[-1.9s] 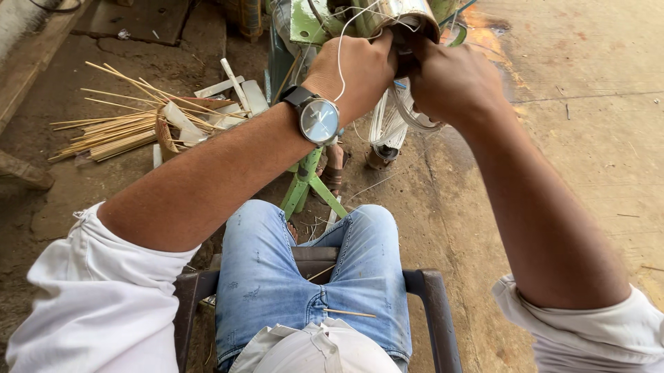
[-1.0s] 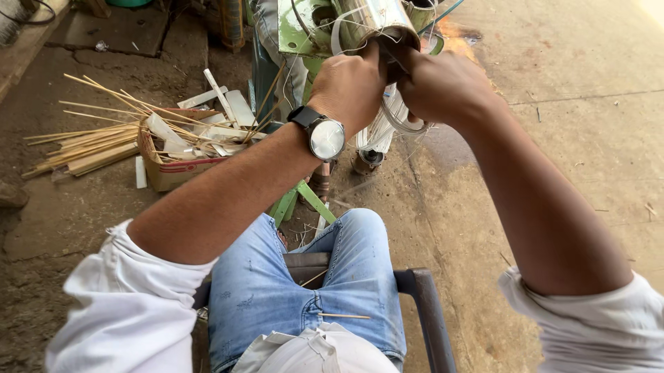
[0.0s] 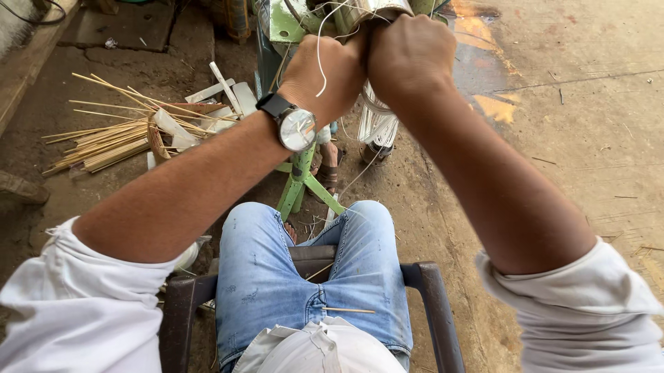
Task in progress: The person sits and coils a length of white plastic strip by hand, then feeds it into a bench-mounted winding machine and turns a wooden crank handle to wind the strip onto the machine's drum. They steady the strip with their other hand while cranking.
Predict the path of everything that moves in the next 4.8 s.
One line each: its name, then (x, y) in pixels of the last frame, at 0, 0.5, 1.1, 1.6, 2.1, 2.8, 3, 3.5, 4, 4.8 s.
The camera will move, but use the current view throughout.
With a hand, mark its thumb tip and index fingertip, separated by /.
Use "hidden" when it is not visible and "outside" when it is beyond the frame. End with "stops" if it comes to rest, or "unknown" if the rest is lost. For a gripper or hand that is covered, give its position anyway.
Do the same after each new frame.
coil of white plastic strip: (373, 99) (400, 96) (388, 86) (391, 89) (392, 83) (367, 98) (367, 100) (358, 91) (388, 84) (391, 73)
left hand: (347, 68)/(352, 50) (357, 79)/(353, 75) (349, 69)/(342, 58) (351, 66)/(362, 32) (350, 69)/(354, 54) (338, 76)/(340, 59) (344, 69)/(344, 56) (334, 69)/(336, 58) (350, 70)/(349, 62) (350, 78)/(347, 65)
right hand: (392, 53)/(394, 58) (398, 63)/(404, 39) (391, 56)/(415, 53) (393, 61)/(403, 45) (392, 46)/(394, 40) (397, 63)/(388, 48) (392, 57)/(393, 60) (387, 47)/(397, 58) (403, 64)/(404, 45) (404, 68)/(397, 30)

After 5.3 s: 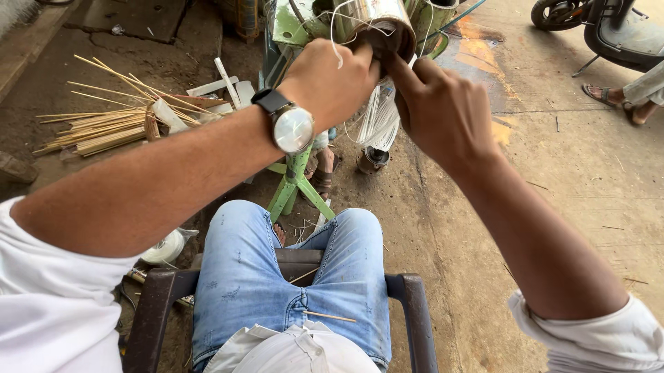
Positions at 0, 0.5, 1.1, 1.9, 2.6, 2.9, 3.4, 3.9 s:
left hand: (348, 83)/(350, 66) (348, 73)/(349, 64) (350, 65)/(349, 61) (343, 68)/(338, 65) (357, 55)/(342, 30) (347, 37)/(344, 30) (353, 41)/(349, 38) (318, 41)/outside
right hand: (393, 84)/(383, 49) (407, 69)/(391, 46) (398, 67)/(389, 49) (386, 50)/(384, 38) (383, 72)/(369, 40) (385, 64)/(359, 27) (384, 61)/(388, 51) (431, 142)/(431, 128)

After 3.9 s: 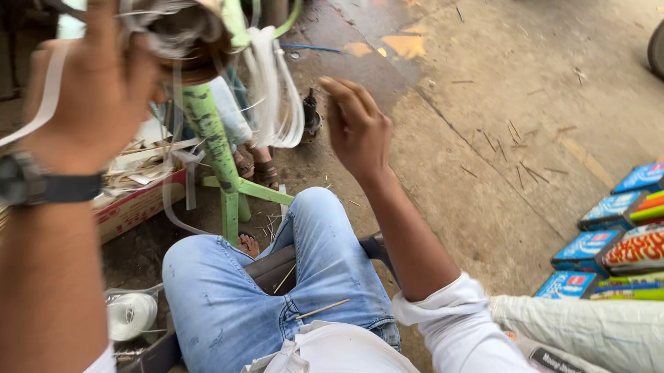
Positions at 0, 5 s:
left hand: (143, 44)/outside (182, 85)/(172, 80)
right hand: (336, 102)/(329, 87) (345, 151)/(355, 140)

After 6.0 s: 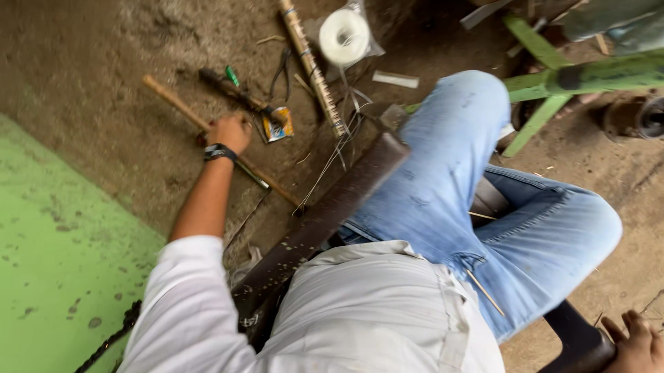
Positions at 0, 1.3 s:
long wooden stick: (222, 142) (532, 153)
left hand: (251, 124)/(245, 118) (410, 114)/(405, 89)
right hand: (642, 317)/(637, 312) (578, 279)/(621, 247)

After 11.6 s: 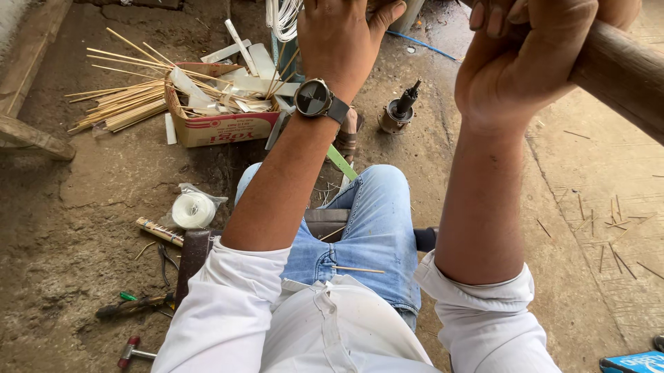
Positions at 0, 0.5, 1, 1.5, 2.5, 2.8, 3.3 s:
long wooden stick: (586, 52) (577, 69) (574, 45) (571, 91) (590, 108) (595, 112) (635, 35)
right hand: outside/(531, 18) (560, 15)/(527, 37) outside/(538, 25) (591, 49)/(557, 55) outside/(599, 14) (623, 66)/(569, 82) outside/(567, 21)

